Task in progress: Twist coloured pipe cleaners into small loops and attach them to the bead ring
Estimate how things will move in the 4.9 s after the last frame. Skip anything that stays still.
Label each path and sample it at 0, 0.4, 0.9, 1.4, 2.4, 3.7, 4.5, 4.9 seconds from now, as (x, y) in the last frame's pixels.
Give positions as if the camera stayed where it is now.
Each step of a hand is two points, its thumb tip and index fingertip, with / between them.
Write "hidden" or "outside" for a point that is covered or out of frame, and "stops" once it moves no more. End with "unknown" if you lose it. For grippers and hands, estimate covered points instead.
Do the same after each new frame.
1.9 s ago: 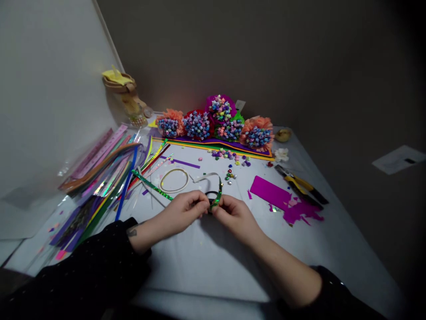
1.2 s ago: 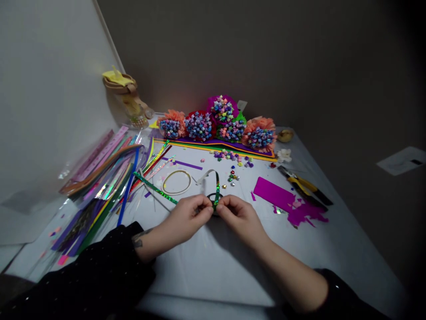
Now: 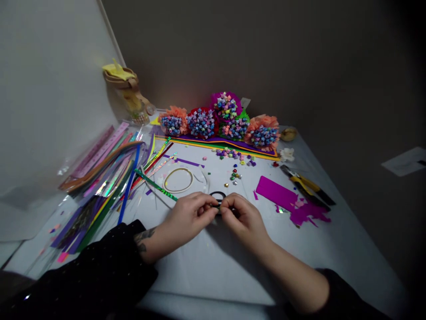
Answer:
left hand: (213, 210)/(216, 208) (214, 211)/(217, 215) (221, 225)/(224, 221) (217, 210)/(215, 215) (216, 209)/(216, 214) (212, 208)/(214, 213) (216, 210)/(215, 216) (217, 211)/(215, 218)
right hand: (224, 209)/(224, 215) (222, 211)/(222, 216) (228, 202)/(228, 206) (222, 210)/(224, 213) (223, 211)/(224, 214) (219, 213)/(222, 216) (227, 210)/(225, 214) (226, 212)/(225, 216)

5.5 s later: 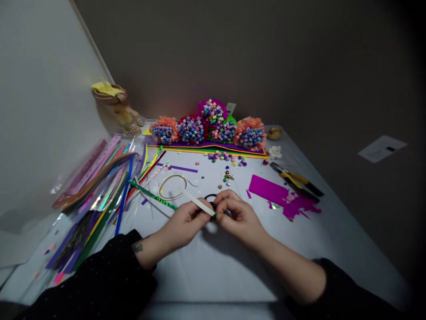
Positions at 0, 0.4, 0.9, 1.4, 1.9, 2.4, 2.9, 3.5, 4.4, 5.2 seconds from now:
shiny green paper strip with white backing: (211, 212) (211, 214) (215, 223) (211, 213) (214, 213) (214, 212) (215, 216) (216, 215) (213, 213) (213, 207)
right hand: (218, 217)/(220, 222) (220, 219)/(220, 222) (219, 221)/(219, 225) (213, 215)/(216, 219) (214, 214)/(219, 222) (215, 214)/(219, 221) (221, 214)/(215, 210) (221, 214)/(213, 212) (217, 214)/(219, 221) (221, 214)/(220, 217)

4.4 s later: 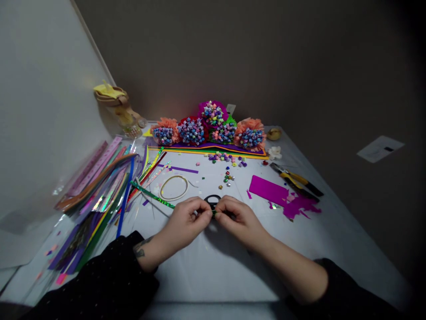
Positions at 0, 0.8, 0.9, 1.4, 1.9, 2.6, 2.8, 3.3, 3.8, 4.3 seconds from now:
right hand: (217, 214)/(220, 221) (221, 214)/(220, 217) (221, 213)/(221, 216) (216, 214)/(217, 209) (218, 214)/(214, 211) (219, 211)/(218, 215) stops

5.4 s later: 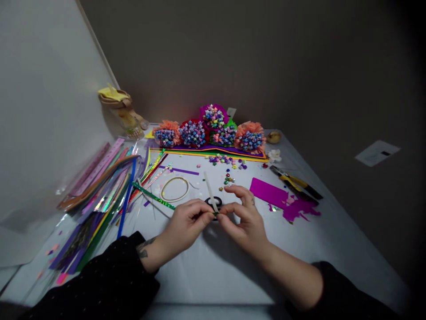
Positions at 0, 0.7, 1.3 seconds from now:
right hand: (222, 213)/(222, 217) (218, 215)/(218, 217) (218, 214)/(213, 210)

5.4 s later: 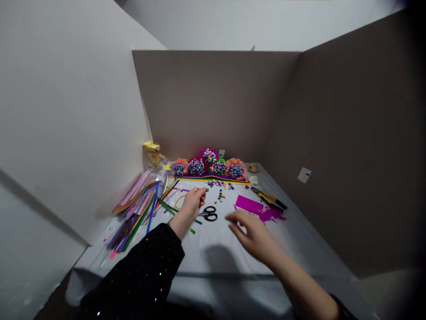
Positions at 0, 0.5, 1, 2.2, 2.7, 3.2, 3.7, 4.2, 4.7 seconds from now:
shiny green paper strip with white backing: (206, 189) (208, 192) (211, 195) (208, 196) stops
right hand: (230, 225)/(226, 224) (209, 194)/(209, 196) (212, 195)/(213, 198) (212, 197)/(210, 194) (212, 197)/(213, 199) (212, 198)/(213, 199) (211, 194)/(212, 199) (212, 200)/(212, 202) (212, 199)/(212, 201)

